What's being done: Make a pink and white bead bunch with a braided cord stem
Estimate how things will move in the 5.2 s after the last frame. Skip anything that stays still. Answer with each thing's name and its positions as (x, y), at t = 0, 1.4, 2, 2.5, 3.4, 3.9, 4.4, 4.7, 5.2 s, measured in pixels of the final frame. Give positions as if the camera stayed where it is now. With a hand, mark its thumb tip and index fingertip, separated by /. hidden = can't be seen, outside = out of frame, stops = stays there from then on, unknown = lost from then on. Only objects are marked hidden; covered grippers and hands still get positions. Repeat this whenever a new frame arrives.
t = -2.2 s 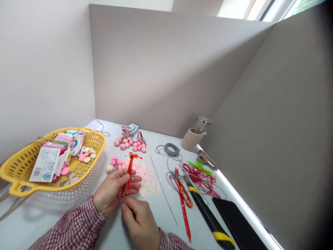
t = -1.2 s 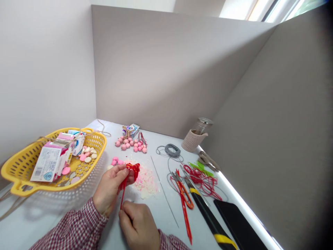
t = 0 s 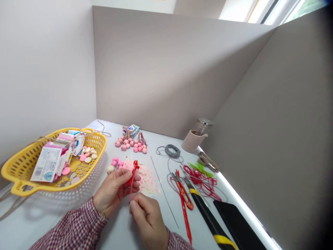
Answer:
red pull-bow ribbon: (134, 172) (126, 175) (125, 175) (123, 174) (120, 175) (127, 170) (139, 181) (142, 184) (146, 184)
left hand: (134, 172)/(132, 175) (132, 167)/(131, 176) (129, 167)/(128, 175) (131, 169)/(132, 165) (126, 163)/(128, 169) (131, 169)/(136, 170) (142, 182)/(146, 185) (146, 186)/(144, 199) (148, 186)/(146, 198)
right hand: (133, 202)/(135, 218) (123, 212)/(128, 223) (122, 215)/(127, 225) (127, 206)/(132, 220) (121, 218)/(124, 232) (123, 216)/(124, 229) (158, 184)/(152, 177) (154, 185)/(149, 183) (158, 180)/(155, 183)

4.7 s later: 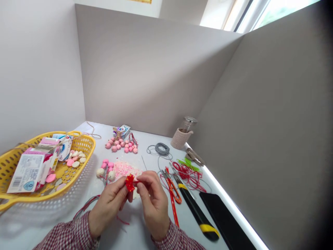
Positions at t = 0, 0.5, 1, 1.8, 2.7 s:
red pull-bow ribbon: (130, 183) (134, 183) (140, 180) (124, 210) (131, 206)
left hand: (133, 185)/(132, 198) (135, 185)/(134, 197) (137, 187)/(136, 199) (138, 187)/(135, 199) (137, 189)/(140, 208)
right hand: (141, 184)/(137, 181) (146, 178)/(143, 181) (160, 165)/(159, 170) (136, 175)/(136, 185) (147, 170)/(150, 183)

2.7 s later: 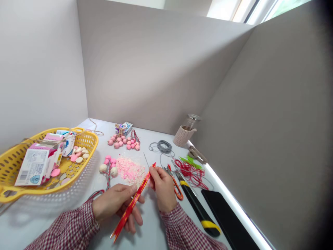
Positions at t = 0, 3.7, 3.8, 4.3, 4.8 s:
right hand: (149, 166)/(153, 179) (127, 192)/(124, 209) (126, 193)/(123, 210) (126, 194)/(122, 210) (117, 204)/(110, 192)

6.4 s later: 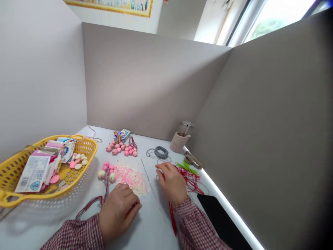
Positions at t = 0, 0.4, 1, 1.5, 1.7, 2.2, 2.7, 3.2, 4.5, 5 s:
red pull-bow ribbon: (171, 210) (171, 204) (184, 170) (115, 187) (118, 193) (134, 209) (130, 216) (133, 220) (157, 177) (162, 176)
left hand: (139, 203)/(138, 208) (138, 203)/(136, 210) (138, 203)/(138, 210) (126, 173)/(131, 179) (131, 177)/(135, 189) (138, 186)/(133, 198) (134, 183)/(131, 189) (133, 183)/(130, 189) (135, 185)/(134, 194) (137, 187)/(133, 194)
right hand: (160, 170)/(157, 168) (167, 169)/(168, 166) (186, 143)/(187, 145) (110, 230)/(113, 237) (129, 206)/(126, 207) (138, 183)/(137, 196) (130, 188)/(129, 203) (129, 190)/(131, 207) (137, 181)/(137, 190) (152, 172)/(149, 183)

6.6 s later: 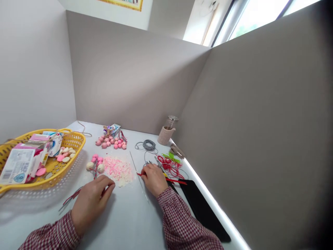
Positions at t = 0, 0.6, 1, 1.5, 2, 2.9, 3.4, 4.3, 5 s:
red pull-bow ribbon: (165, 179) (139, 185) (131, 166) (132, 165) (129, 164) (127, 163) (129, 160) (100, 204) (103, 212)
left hand: (113, 185)/(115, 190) (112, 174)/(109, 181) (105, 170)/(103, 179) (116, 182)/(111, 193) (113, 179)/(113, 189) (114, 182)/(113, 190) (116, 183)/(112, 194) (103, 170)/(107, 169) (109, 179)/(112, 182)
right hand: (143, 173)/(142, 176) (116, 178)/(114, 180) (119, 169)/(116, 177) (121, 170)/(118, 179) (121, 168)/(122, 181) (113, 176)/(115, 185) (113, 179)/(114, 187) (103, 203)/(107, 214) (107, 186)/(109, 193)

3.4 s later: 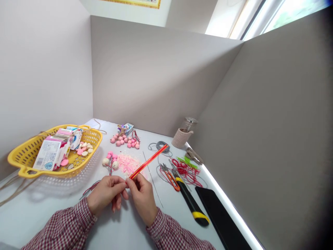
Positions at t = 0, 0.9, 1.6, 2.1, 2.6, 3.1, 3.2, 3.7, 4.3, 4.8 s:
red pull-bow ribbon: (148, 162) (124, 202) (125, 211) (123, 215) (123, 216) (123, 215) (123, 215) (123, 213) (123, 210) (124, 212)
left hand: (132, 183)/(127, 193) (120, 168)/(123, 168) (125, 178)/(128, 181) (128, 187)/(132, 181) (129, 189)/(133, 183) (130, 190)/(134, 182) (130, 189)/(135, 181) (129, 182)/(133, 176) (128, 179)/(129, 168) (131, 188)/(128, 164)
right hand: (129, 178)/(130, 186) (120, 201)/(123, 212) (123, 184)/(125, 192) (126, 180)/(125, 185) (128, 180)/(127, 184) (127, 181)/(125, 186) (126, 181)/(125, 185) (126, 180)/(125, 188) (125, 181)/(126, 189) (129, 179)/(130, 188)

